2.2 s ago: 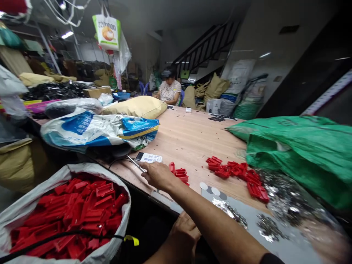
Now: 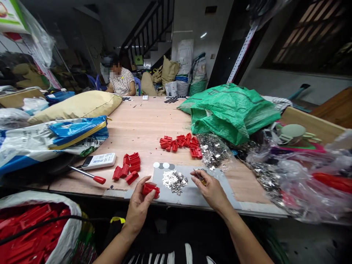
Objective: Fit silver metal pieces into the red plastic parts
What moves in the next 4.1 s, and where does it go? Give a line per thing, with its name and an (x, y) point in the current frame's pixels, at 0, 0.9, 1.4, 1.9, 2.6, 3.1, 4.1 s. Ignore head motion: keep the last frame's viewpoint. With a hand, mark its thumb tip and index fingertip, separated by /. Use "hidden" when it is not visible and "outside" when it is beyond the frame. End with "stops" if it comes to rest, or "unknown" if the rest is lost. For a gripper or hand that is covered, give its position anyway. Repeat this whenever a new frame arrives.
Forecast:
red plastic housing: (151, 190) (151, 205) (154, 199) (156, 199) (157, 205) (157, 210) (154, 210)
small metal tool with yellow grip: (200, 177) hidden hidden (187, 186) hidden hidden hidden
left hand: (153, 190)/(150, 177) (152, 204)/(150, 188) (155, 202)/(154, 186) (153, 197)/(155, 185) (159, 211)/(157, 193) (154, 207)/(160, 201) (156, 208)/(158, 203)
right hand: (191, 178)/(189, 176) (182, 190)/(180, 191) (182, 193)/(181, 194) (183, 185)/(185, 186) (188, 190)/(185, 190) (202, 186)/(198, 184) (199, 178)/(197, 179)

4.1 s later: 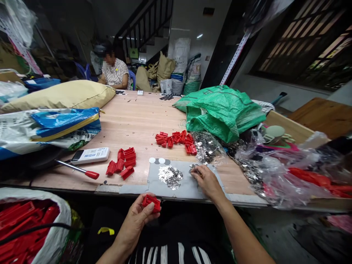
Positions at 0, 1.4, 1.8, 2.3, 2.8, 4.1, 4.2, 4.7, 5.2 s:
red plastic housing: (152, 203) (155, 194) (155, 197) (157, 197) (158, 203) (154, 195) (153, 193) (156, 195) (157, 196)
left hand: (154, 201)/(155, 196) (160, 198)/(158, 185) (160, 200)/(159, 187) (160, 202)/(158, 188) (163, 208)/(163, 195) (155, 197)/(153, 185) (155, 196)/(153, 183) (161, 200)/(159, 186) (161, 203)/(161, 188)
right hand: (194, 172)/(192, 173) (168, 191)/(166, 193) (164, 194)/(162, 198) (167, 192)/(168, 193) (163, 198)/(170, 198) (182, 185)/(180, 185) (182, 185)/(180, 186) (167, 191)/(169, 191) (163, 193)/(164, 192)

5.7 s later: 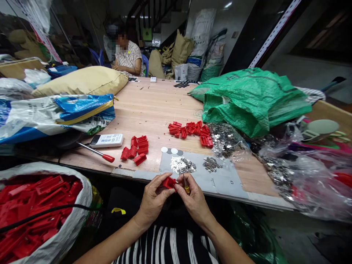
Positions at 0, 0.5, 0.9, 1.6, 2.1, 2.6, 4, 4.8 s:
red plastic housing: (169, 183) (168, 181) (169, 181) (171, 183) (167, 176) (168, 176) (165, 179) (152, 168)
small metal tool with yellow grip: (186, 187) (189, 186) hidden hidden (180, 180) (176, 181) (174, 180) hidden
left hand: (173, 189)/(171, 173) (173, 186)/(171, 172) (174, 187)/(172, 170) (174, 190)/(174, 174) (171, 181)/(172, 171) (172, 181)/(175, 170) (161, 173)/(164, 174) (156, 166)/(152, 161)
right hand: (177, 184)/(179, 183) (184, 185)/(179, 181) (179, 190)/(171, 191) (176, 195)/(177, 195) (183, 182)/(176, 176) (181, 182)/(174, 181) (173, 185)/(166, 173) (183, 153)/(180, 150)

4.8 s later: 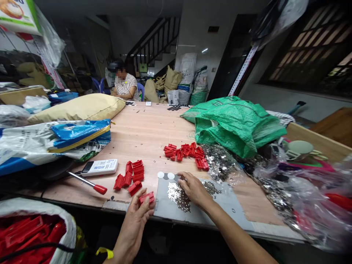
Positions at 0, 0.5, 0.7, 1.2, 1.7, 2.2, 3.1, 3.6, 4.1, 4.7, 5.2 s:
red plastic housing: (147, 198) (142, 187) stops
red plastic housing: hidden (179, 157) (168, 183) (164, 221) (167, 218) (165, 216) (173, 237) (180, 259) (180, 262) (167, 235) (165, 229)
small metal tool with yellow grip: hidden hidden hidden (218, 211) (221, 208) (224, 206) (199, 234) (196, 247) (195, 253) (190, 211) (192, 206)
left hand: (151, 196)/(147, 190) (149, 199)/(140, 185) (152, 200)/(148, 188) (167, 221)/(161, 207) (171, 227)/(160, 205) (168, 225)/(166, 209) (175, 243)/(175, 232) (182, 261)/(189, 254) outside/(184, 258) (172, 240)/(164, 225) (169, 235)/(162, 220)
right hand: (179, 179)/(176, 175) (182, 163)/(180, 161) (173, 188)/(171, 189) (209, 207)/(206, 205) (219, 193)/(218, 194) (213, 201)/(211, 199) (187, 233)/(183, 231) (185, 252)/(191, 246) (188, 262)/(186, 249) (185, 211)/(184, 212) (183, 207)/(181, 208)

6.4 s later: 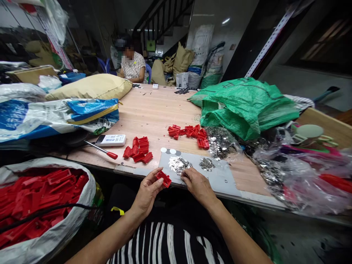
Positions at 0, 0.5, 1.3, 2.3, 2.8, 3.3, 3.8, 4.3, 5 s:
red plastic housing: (163, 179) (159, 174) (163, 171) (166, 173) (167, 173) (167, 173) (166, 172) stops
small metal tool with yellow grip: hidden hidden (179, 171) (178, 177) (174, 179) (174, 178) (173, 178) (175, 180) hidden
left hand: (163, 178)/(162, 168) (159, 175)/(157, 164) (164, 169)/(164, 160) (170, 178)/(171, 168) (171, 178)/(174, 167) (171, 178)/(174, 167) (171, 179)/(173, 169) (163, 167)/(162, 170) (161, 168)/(166, 170)
right hand: (184, 177)/(182, 178) (184, 176)/(184, 177) (172, 171)/(172, 174) (181, 179)/(175, 176) (178, 179)/(174, 180) (179, 178)/(175, 181) (177, 178)/(173, 180) (175, 178)/(169, 165) (174, 179)/(167, 169)

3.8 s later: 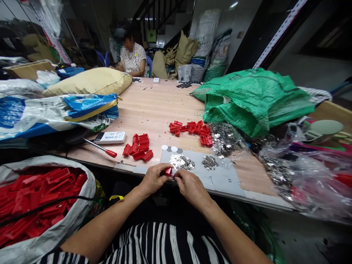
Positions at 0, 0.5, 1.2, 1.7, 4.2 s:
red plastic housing: (167, 172) (166, 174) (166, 175) (160, 174) (149, 153)
small metal tool with yellow grip: (174, 177) (176, 181) hidden hidden (249, 178)
left hand: (172, 178)/(174, 168) (164, 168)/(163, 170) (162, 168)/(166, 170) (159, 169)/(158, 172) unknown
right hand: (178, 178)/(174, 180) (176, 179)/(170, 165) (175, 180)/(167, 169) (180, 168)/(174, 169) (243, 171)/(243, 174)

